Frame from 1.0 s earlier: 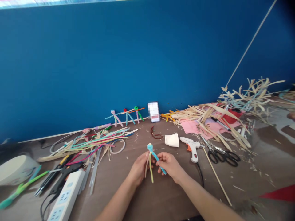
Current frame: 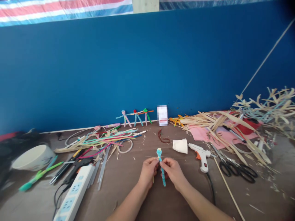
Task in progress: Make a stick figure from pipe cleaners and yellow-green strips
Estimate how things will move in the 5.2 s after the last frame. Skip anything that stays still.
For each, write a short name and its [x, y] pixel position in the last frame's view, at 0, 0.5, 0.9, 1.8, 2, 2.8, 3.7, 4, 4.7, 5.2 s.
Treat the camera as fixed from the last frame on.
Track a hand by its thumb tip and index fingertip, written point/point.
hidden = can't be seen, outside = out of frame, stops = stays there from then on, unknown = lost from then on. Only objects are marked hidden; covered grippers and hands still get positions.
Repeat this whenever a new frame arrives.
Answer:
blue pipe cleaner figure with yellow-green strips: [160, 161] [151, 155] [151, 156] [153, 159] [155, 162] [154, 163] [155, 164] [155, 164] [157, 161] [157, 161]
teal pipe cleaner: hidden hidden hidden hidden hidden hidden [118, 118] [120, 120] [143, 154] [196, 180]
left hand: [160, 159]/[159, 164] [150, 151]/[150, 156] [150, 152]/[150, 156] [152, 155]/[154, 158] [153, 161]/[155, 166] [114, 135]/[117, 135] [110, 123]/[111, 123] [116, 129]/[117, 129] [145, 149]/[149, 154] [158, 184]/[160, 195]
right hand: [159, 161]/[162, 167] [161, 159]/[160, 166] [165, 155]/[164, 158] [163, 158]/[163, 155] [162, 161]/[161, 160] [163, 161]/[162, 160] [163, 162]/[163, 163] [163, 161]/[163, 162] [169, 160]/[166, 156] [206, 147]/[201, 149]

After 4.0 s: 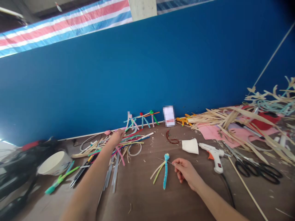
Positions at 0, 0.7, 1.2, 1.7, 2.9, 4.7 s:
blue pipe cleaner figure with yellow-green strips: [165, 166] [167, 163] [167, 163] [169, 164] [191, 144] [175, 167]
teal pipe cleaner: [128, 124] [153, 157] [210, 183] [217, 161] [212, 150] [210, 177]
left hand: [124, 132]/[126, 132] [155, 151]/[159, 156] [171, 186]/[173, 197] [164, 166]/[163, 165] [190, 144]/[189, 146] [175, 163]/[174, 162]
right hand: [173, 163]/[173, 164] [180, 161]/[176, 157] [219, 147]/[213, 149] [214, 164]/[221, 161] [212, 154]/[213, 149] [183, 166]/[181, 167]

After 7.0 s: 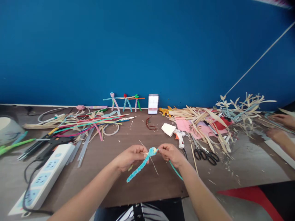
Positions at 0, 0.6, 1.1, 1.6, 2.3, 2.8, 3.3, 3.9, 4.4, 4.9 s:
blue pipe cleaner figure with yellow-green strips: [147, 159] [145, 171] [142, 156] [141, 153] [148, 148] [148, 146] stops
teal pipe cleaner: [173, 166] [148, 156] [177, 144] [178, 160] [175, 167] [157, 164] [153, 161] [152, 158] [170, 168] [172, 159]
left hand: [149, 155]/[147, 158] [147, 167]/[144, 169] [144, 152]/[143, 154] [144, 149]/[143, 153] [147, 145]/[147, 144] [147, 143]/[146, 143] [148, 147]/[149, 147] [148, 146]/[147, 147] [147, 145]/[146, 145] [140, 161]/[143, 148]
right hand: [158, 149]/[158, 153] [149, 151]/[149, 153] [152, 157]/[152, 161] [157, 164]/[151, 158] [155, 161]/[148, 154] [153, 150]/[151, 146] [152, 151]/[149, 146] [153, 150]/[149, 145] [148, 154]/[144, 146] [150, 151]/[146, 149]

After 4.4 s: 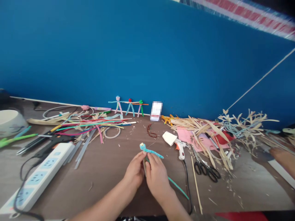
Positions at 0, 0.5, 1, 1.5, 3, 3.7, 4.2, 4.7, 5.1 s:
blue pipe cleaner figure with yellow-green strips: [148, 151] [147, 152] [148, 155] [147, 154] [144, 161] [143, 163] [142, 157] [141, 158] [144, 165]
teal pipe cleaner: [170, 180] [172, 170] [174, 167] [172, 161] [148, 167] [148, 167] [171, 178] [173, 178] [147, 167]
left hand: [147, 153]/[146, 152] [139, 169]/[143, 155] [146, 160]/[144, 162] [142, 160]/[143, 165] [144, 165]/[144, 166] [142, 166]/[140, 171] [143, 160]/[141, 165] [144, 162]/[142, 163] [145, 169]/[142, 171]
right hand: [148, 163]/[144, 153] [151, 159]/[146, 156] [149, 162]/[146, 161] [149, 158]/[147, 158] [148, 164]/[148, 165] [146, 167]/[145, 172] [146, 177]/[141, 172] [149, 173]/[142, 169] [148, 165]/[147, 167]

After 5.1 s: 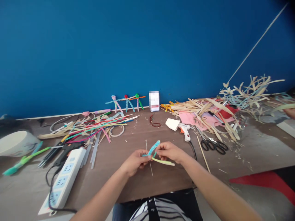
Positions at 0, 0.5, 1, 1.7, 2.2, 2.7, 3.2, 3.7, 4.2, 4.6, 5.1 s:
blue pipe cleaner figure with yellow-green strips: [151, 153] [153, 152] [151, 150] [152, 146] [150, 145] [151, 145] [156, 155] [149, 144] [151, 149] [149, 145] [149, 146]
teal pipe cleaner: [155, 154] [163, 156] [155, 153] [181, 153] [178, 158] [185, 163] [158, 155] [185, 159] [177, 159] [167, 152] [175, 156]
left hand: [153, 156]/[151, 159] [156, 158]/[155, 160] [153, 154]/[152, 157] [149, 151]/[152, 151] [150, 149]/[150, 153] [152, 149]/[151, 151] [155, 160]/[154, 163] [151, 146]/[151, 151] [154, 154]/[152, 156] [151, 149]/[151, 153] [152, 149]/[152, 151]
right hand: [156, 153]/[155, 154] [152, 146]/[151, 149] [156, 154]/[155, 156] [155, 148]/[155, 150] [154, 153]/[151, 151] [159, 153]/[154, 152] [159, 154]/[159, 156] [160, 152]/[153, 150] [157, 151]/[160, 154] [158, 151]/[156, 154] [159, 151]/[157, 155]

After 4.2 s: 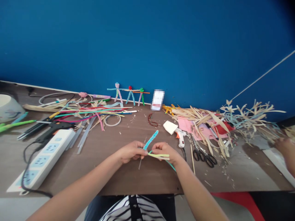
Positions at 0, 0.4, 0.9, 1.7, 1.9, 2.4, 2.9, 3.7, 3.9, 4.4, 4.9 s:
blue pipe cleaner figure with yellow-green strips: [146, 148] [144, 143] [145, 144] [143, 141] [142, 141] [146, 150] [141, 140] [142, 142] stops
teal pipe cleaner: [169, 163] [161, 154] [168, 160] [163, 156] [164, 157] [151, 150] [149, 148] [166, 156] [149, 150] [162, 166] [164, 168]
left hand: [148, 153]/[145, 155] [145, 147]/[144, 151] [147, 148]/[146, 149] [147, 145]/[145, 148] [146, 146]/[142, 148] [148, 155]/[146, 159] [146, 144]/[142, 148] [146, 146]/[143, 149] [146, 146]/[143, 148] [148, 147]/[146, 149] [143, 142]/[144, 146]
right hand: [151, 151]/[153, 154] [153, 151]/[149, 154] [153, 151]/[149, 154] [153, 153]/[147, 152] [153, 152]/[148, 151] [152, 149]/[153, 153] [153, 153]/[149, 153] [153, 155]/[150, 156] [154, 154]/[150, 156] [149, 147]/[149, 147] [148, 146]/[149, 147]

